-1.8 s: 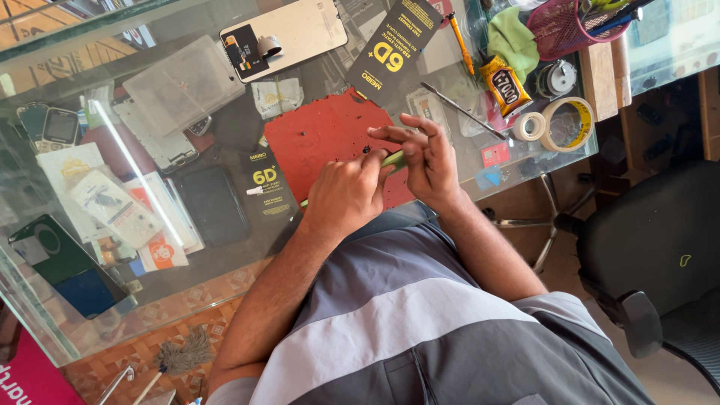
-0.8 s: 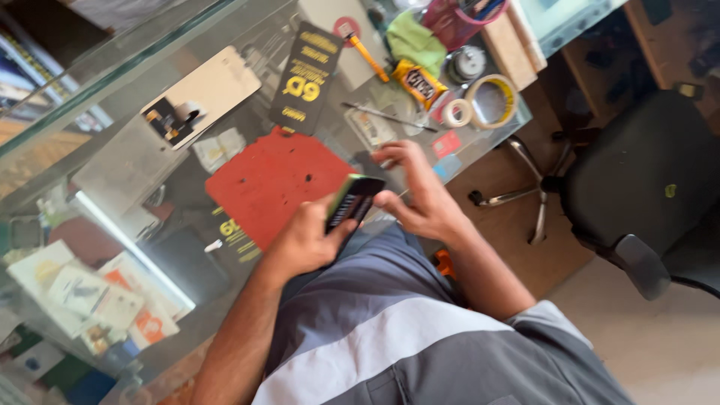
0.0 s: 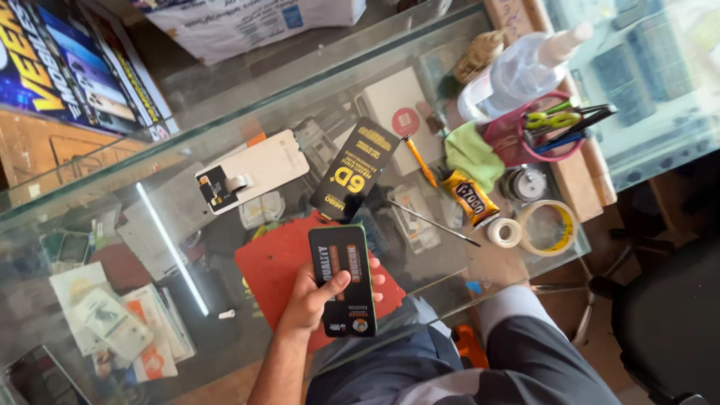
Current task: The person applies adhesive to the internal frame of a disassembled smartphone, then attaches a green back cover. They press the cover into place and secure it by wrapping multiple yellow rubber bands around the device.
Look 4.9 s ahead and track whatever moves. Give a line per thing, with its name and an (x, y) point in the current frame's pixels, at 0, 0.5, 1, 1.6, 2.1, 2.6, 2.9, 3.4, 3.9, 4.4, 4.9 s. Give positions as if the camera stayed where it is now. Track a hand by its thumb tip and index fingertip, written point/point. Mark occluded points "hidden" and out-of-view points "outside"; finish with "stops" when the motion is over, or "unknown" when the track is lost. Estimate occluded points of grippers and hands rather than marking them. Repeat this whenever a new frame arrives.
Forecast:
green smartphone with printed screen film: (342, 281) (344, 274) (343, 284) (269, 333) (247, 339) (266, 350) (227, 359) (280, 397) (287, 401) (293, 391) outside
bunch of yellow rubber bands: hidden hidden (464, 289) (316, 278) (297, 290) stops
yellow rubber band: hidden hidden hidden hidden (339, 245) (324, 290) (310, 327) (310, 385) (312, 382) (293, 389) (316, 336)
left hand: (348, 273)/(362, 251) (350, 266)/(364, 245) (348, 274)/(363, 253) (260, 329)/(278, 296) (222, 337)/(263, 289) (270, 370)/(294, 305) (200, 372)/(253, 329) outside/(315, 368) (302, 402)/(299, 371) (314, 388)/(307, 362) outside/(260, 370)
right hand: (449, 213)/(451, 197) (454, 219)/(462, 202) (453, 301)/(458, 280) (351, 258)/(348, 245) (359, 248)/(350, 240) (327, 292)/(335, 292) (405, 314)/(393, 327) outside/(295, 382) outside/(296, 395) outside/(309, 391) (403, 286)/(408, 232)

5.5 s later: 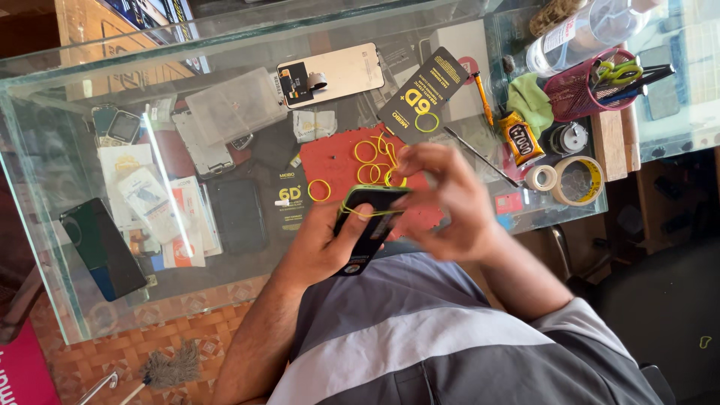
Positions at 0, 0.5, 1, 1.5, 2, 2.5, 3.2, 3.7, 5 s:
green smartphone with printed screen film: (364, 230) (349, 219) (321, 200) (295, 205) (357, 226) (359, 230) (368, 221) (302, 179) (286, 187)
yellow rubber band: (371, 211) (356, 189) (304, 160) (290, 180) (366, 203) (375, 203) (329, 166) (290, 135) (274, 147)
yellow-green rubber band: (426, 121) (426, 121) (421, 122) (394, 197) (416, 181) (420, 194) (401, 185) (431, 176) (282, 169)
left hand: (370, 209)/(384, 222) (312, 179)/(370, 186) (278, 179)/(336, 154) (271, 216)/(332, 185) (323, 193)/(387, 201) (333, 179)/(390, 209) (372, 227)/(373, 213) (290, 173)/(330, 169) (225, 178)/(304, 155)
right hand: (398, 209)/(403, 196) (400, 182)/(409, 172) (427, 132)/(426, 129) (501, 184)/(457, 202) (402, 217)/(400, 159) (420, 208)/(399, 177) (407, 223)/(401, 198) (594, 170)/(558, 191) (395, 190)/(391, 178)

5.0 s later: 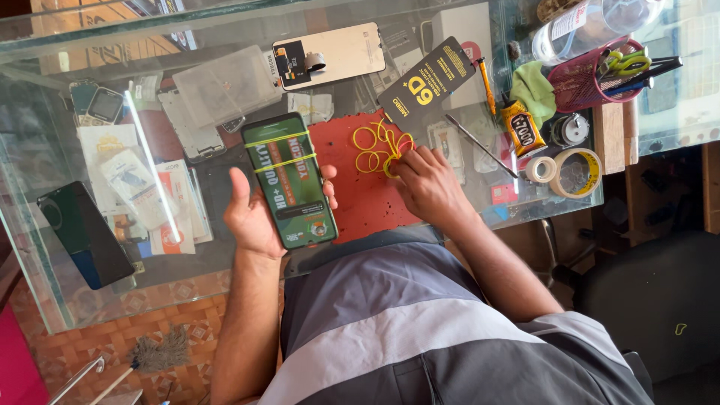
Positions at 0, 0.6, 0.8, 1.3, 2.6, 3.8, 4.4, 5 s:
green smartphone with printed screen film: (289, 180) (342, 182) (323, 182) (292, 181) (329, 211) (381, 231) (384, 222) (375, 203)
yellow rubber band: (277, 138) (340, 145) (321, 146) (283, 148) (322, 181) (325, 245) hidden hidden
yellow-green rubber band: (285, 162) (341, 169) (323, 169) (291, 169) (326, 204) (352, 236) hidden hidden
yellow rubber band: hidden hidden hidden hidden (377, 194) (448, 202) (415, 207) (454, 191)
left hand: (226, 170)/(307, 147) (322, 186)/(371, 156) (297, 189)/(348, 148) (277, 189)/(314, 144) (291, 226)/(368, 212) (354, 171)/(360, 129) (411, 226)/(403, 218) (390, 211)/(396, 196)
right hand: (398, 184)/(394, 172) (395, 159)/(400, 162) (404, 146)/(407, 148) (357, 154)/(362, 150) (384, 179)/(376, 185) (437, 223)/(436, 210) (419, 227)/(418, 209) (432, 247)/(449, 173)

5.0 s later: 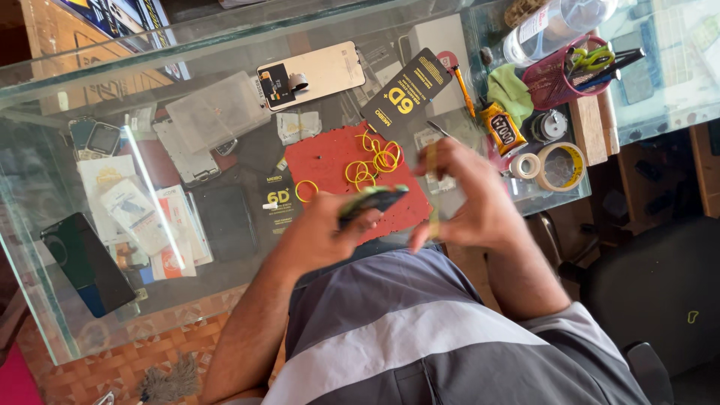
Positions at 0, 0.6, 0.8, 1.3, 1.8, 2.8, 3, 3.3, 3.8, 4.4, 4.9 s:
green smartphone with printed screen film: (362, 209) (336, 207) (360, 216) (362, 224) (270, 182) (262, 203) (258, 217) (333, 206) (348, 208) (288, 186) (319, 193)
yellow rubber band: hidden (355, 253) (360, 256) (333, 258) (301, 219) (282, 242) (273, 254) (312, 241) (310, 243) (306, 247) (337, 252)
yellow-green rubber band: hidden (347, 236) (360, 244) (347, 246) (289, 202) (275, 227) (268, 241) (319, 228) (312, 227) (301, 224) (332, 231)
yellow rubber band: (432, 191) (427, 166) (434, 170) (389, 206) (246, 153) (249, 177) (253, 191) (346, 186) (318, 169) (276, 143) (313, 157)
yellow rubber band: hidden hidden hidden hidden (373, 185) (359, 178) (416, 168) (381, 180) (359, 173) (416, 165) (410, 182)
left hand: (376, 216)/(382, 202) (317, 188)/(340, 161) (337, 197)/(382, 185) (363, 190)/(398, 214) (202, 159)/(262, 137) (231, 191)/(285, 180) (204, 196)/(282, 188) (290, 168)/(361, 170) (383, 217)/(357, 200) (232, 164)/(321, 177) (268, 178)/(356, 180)
right hand: (414, 246)/(427, 175) (576, 142)/(547, 131) (441, 160)/(449, 98) (409, 206)/(399, 189) (371, 196)/(374, 191) (530, 168)/(489, 170) (623, 130)/(611, 118) (367, 214)/(368, 163) (376, 214)/(363, 185) (612, 151)/(586, 169) (417, 184)/(411, 121)

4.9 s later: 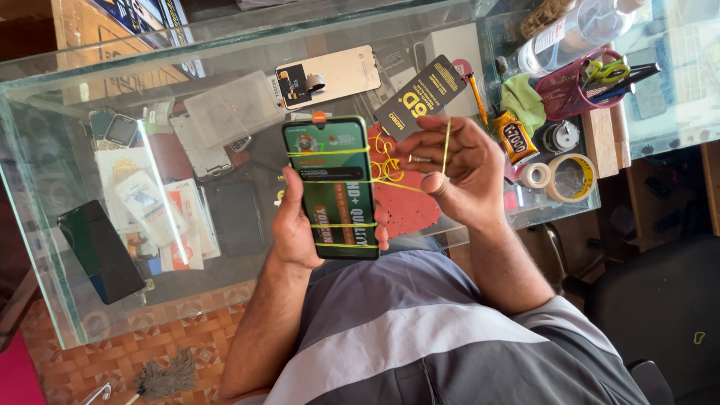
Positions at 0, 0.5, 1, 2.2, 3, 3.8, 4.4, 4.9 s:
green smartphone with printed screen film: (332, 188) (368, 227) (356, 194) (336, 181) (340, 204) (342, 203) (350, 199) (284, 205)
yellow rubber band: (347, 246) (332, 258) (332, 250) (392, 195) hidden hidden hidden (271, 175)
yellow-green rubber band: (343, 225) (349, 247) (342, 230) (371, 188) (364, 207) (357, 207) (316, 206) (286, 205)
yellow rubber band: (327, 152) (397, 205) (368, 156) (296, 176) (303, 202) (304, 202) (303, 226) (303, 244)
yellow rubber band: (422, 180) (381, 224) (357, 182) (325, 180) (330, 203) (330, 203) (310, 217) (295, 227)
left hand: (283, 171)/(368, 176) (368, 215)/(380, 245) (315, 163)/(380, 190) (219, 204)/(295, 135) (236, 194)/(286, 170) (241, 201)/(287, 177) (342, 219)/(359, 186) (289, 193)/(306, 174)
right hand: (429, 181)/(425, 121) (388, 233)/(373, 199) (402, 205)/(409, 183) (371, 221)/(387, 152) (347, 247)/(372, 171) (355, 241)/(361, 156) (371, 193)/(359, 177) (382, 189)/(377, 175)

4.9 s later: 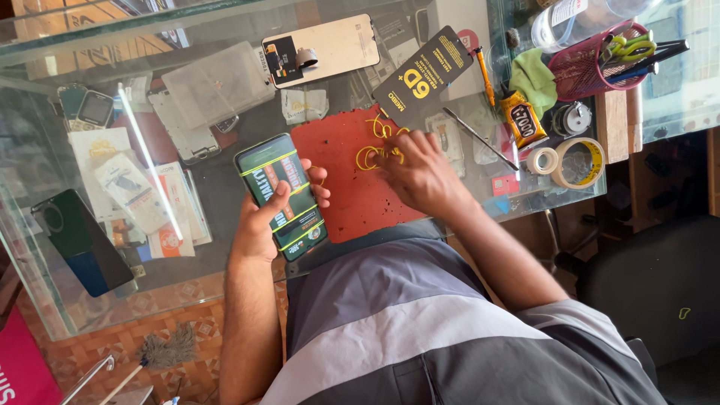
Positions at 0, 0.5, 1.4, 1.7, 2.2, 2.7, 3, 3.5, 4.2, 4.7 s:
green smartphone with printed screen film: (281, 197) (323, 207) (358, 216) (362, 217) (327, 191) (374, 226) (376, 231) (360, 199) (362, 196) (367, 202)
yellow rubber band: (266, 164) (315, 180) hidden hidden (313, 156) (390, 212) (383, 193) (374, 165) (368, 156) (378, 171)
yellow-green rubber band: (283, 197) (333, 212) hidden hidden (335, 200) (358, 256) (359, 235) (360, 205) (358, 201) (363, 209)
yellow rubber band: (302, 237) (337, 247) hidden hidden (351, 244) stops
yellow rubber band: (294, 219) (332, 232) hidden hidden (345, 225) (349, 226) (351, 227) stops
yellow rubber band: (382, 159) (368, 176) (375, 193) (367, 190) (436, 156) (437, 235) (391, 232) (369, 186) (365, 178) (370, 191)
left hand: (286, 185)/(304, 161) (305, 221)/(354, 183) (367, 194)/(368, 217) (396, 211)/(391, 211) (276, 191)/(351, 165) (366, 230)/(378, 239) (383, 243)/(367, 250) (361, 187)/(380, 203) (315, 160)/(389, 179) (333, 163)/(394, 179)
right hand: (385, 177)/(379, 161) (376, 165)/(375, 173) (383, 212)/(376, 194) (387, 223)/(380, 191) (561, 150)/(560, 126) (417, 276)/(394, 171) (399, 282)/(373, 215) (386, 200)/(394, 182) (403, 188)/(410, 182) (418, 179)/(423, 147)

